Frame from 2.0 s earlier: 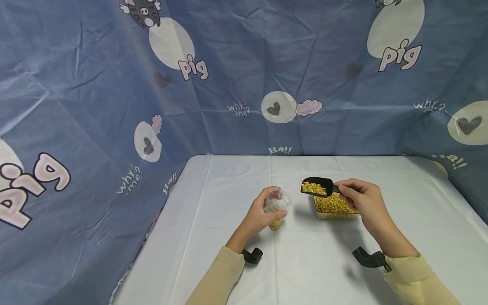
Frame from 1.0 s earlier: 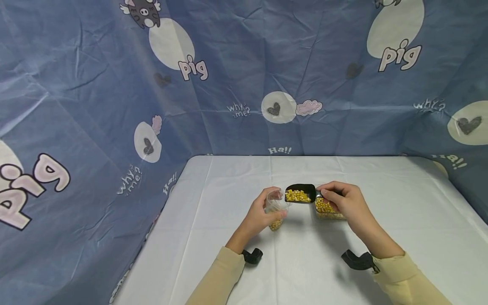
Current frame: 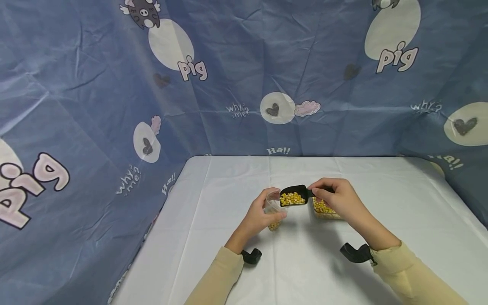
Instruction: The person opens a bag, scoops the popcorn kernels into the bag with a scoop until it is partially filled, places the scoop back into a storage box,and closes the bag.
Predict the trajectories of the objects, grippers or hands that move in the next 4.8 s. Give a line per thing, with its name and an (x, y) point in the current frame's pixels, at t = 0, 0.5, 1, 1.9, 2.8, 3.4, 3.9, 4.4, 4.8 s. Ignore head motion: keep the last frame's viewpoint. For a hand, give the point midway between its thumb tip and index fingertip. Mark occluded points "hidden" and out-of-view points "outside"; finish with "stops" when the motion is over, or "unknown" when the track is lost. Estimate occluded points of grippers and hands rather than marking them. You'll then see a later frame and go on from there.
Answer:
black plastic scoop: (295, 195) (293, 196) (291, 195) (291, 195) (289, 194) (287, 194) (285, 195) (287, 194) (291, 192)
right hand: (305, 190) (302, 189) (301, 188) (299, 187) (297, 188) (292, 189) (290, 190) (292, 190) (300, 187)

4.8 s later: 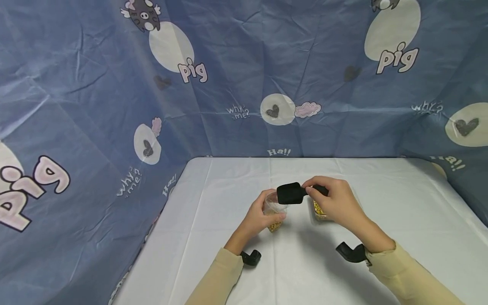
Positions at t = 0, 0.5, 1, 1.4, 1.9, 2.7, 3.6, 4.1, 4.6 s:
black plastic scoop: (291, 193) (306, 190) (322, 191) (332, 192) (344, 195) (351, 197) (349, 199) (343, 198) (336, 199)
right hand: (300, 189) (316, 186) (331, 188) (340, 189) (351, 190) (354, 190) (352, 192) (345, 194) (334, 195)

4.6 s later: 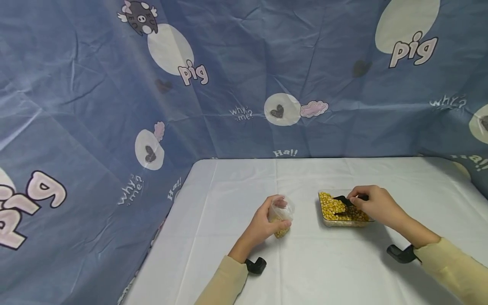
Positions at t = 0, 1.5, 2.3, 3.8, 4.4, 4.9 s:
black plastic scoop: (345, 203) (355, 205) (353, 205) (350, 199) (340, 195) (327, 195)
right hand: (343, 199) (363, 199) (365, 203) (362, 197) (352, 193) (339, 193)

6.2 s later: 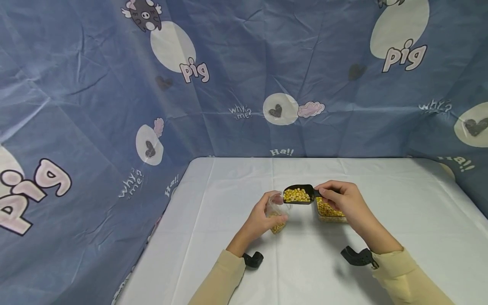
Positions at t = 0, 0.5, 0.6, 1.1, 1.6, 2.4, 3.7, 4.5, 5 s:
black plastic scoop: (300, 194) (296, 197) (295, 197) (295, 198) (293, 199) stops
right hand: (311, 190) (306, 192) (305, 192) (305, 192) (304, 192) (303, 192) (299, 192) stops

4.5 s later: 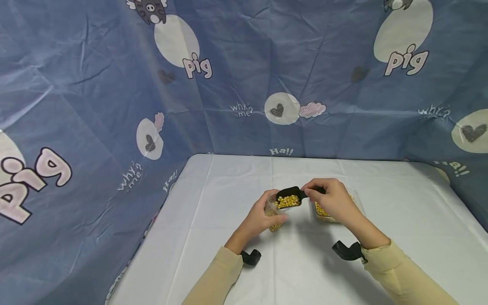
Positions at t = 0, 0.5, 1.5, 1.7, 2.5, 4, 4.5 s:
black plastic scoop: (290, 197) (290, 197) (288, 198) (287, 197) (285, 196) (320, 191) (334, 196)
right hand: (298, 191) (297, 191) (294, 192) (291, 193) (289, 197) (330, 191) (343, 196)

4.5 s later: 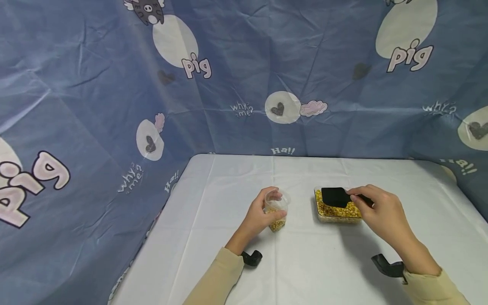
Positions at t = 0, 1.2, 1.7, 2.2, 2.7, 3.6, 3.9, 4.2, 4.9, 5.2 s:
black plastic scoop: (335, 197) (352, 202) (348, 205) (345, 204) (340, 203) (345, 204) (346, 201) (347, 201) stops
right hand: (345, 196) (356, 197) (351, 199) (348, 199) (342, 199) (354, 202) (358, 201) (360, 202) (362, 200) (362, 198)

